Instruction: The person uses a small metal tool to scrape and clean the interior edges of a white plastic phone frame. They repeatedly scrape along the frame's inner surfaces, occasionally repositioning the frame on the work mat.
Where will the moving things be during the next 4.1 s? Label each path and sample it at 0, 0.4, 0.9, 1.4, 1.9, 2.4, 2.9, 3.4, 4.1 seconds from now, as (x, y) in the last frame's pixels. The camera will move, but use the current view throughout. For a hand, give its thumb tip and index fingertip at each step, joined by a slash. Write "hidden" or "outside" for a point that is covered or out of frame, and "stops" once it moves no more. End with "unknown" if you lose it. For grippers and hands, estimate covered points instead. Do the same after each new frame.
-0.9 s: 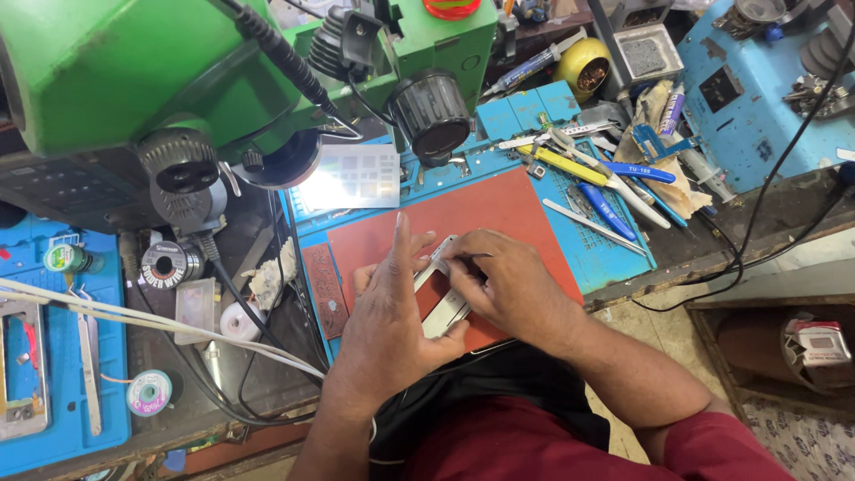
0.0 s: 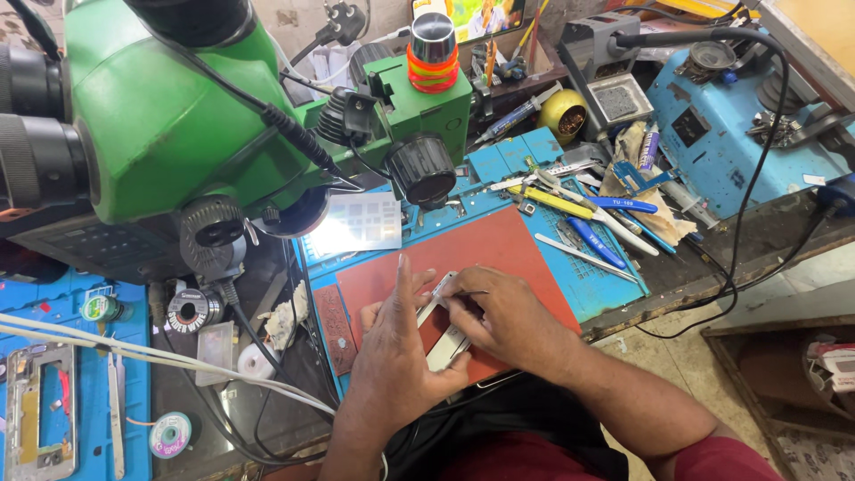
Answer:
right hand: (450, 305)/(447, 294) (451, 302)/(448, 291) (457, 300)/(454, 289) (460, 307)/(461, 291) (449, 302)/(450, 290) (462, 315)/(463, 301) (461, 301)/(461, 289) (461, 310)/(460, 297) (463, 318)/(462, 303)

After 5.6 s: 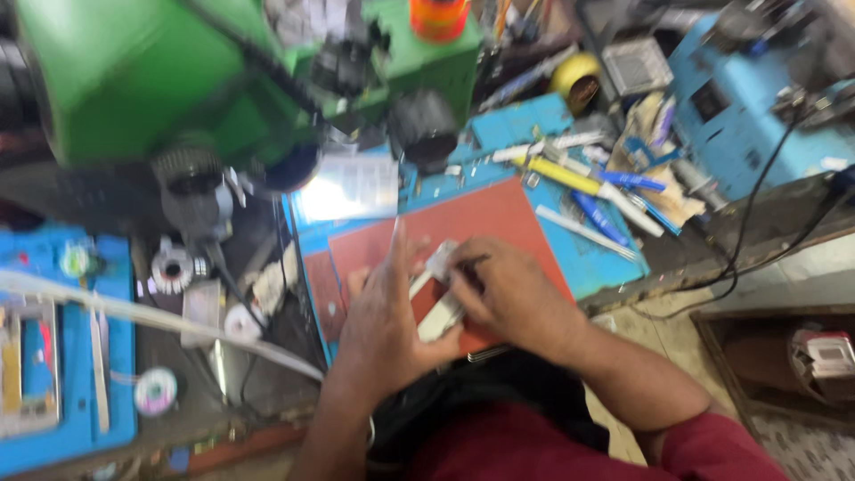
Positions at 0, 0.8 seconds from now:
white plastic phone frame: (432, 294) (410, 293)
left hand: (458, 332)/(399, 226) (439, 324)/(372, 217)

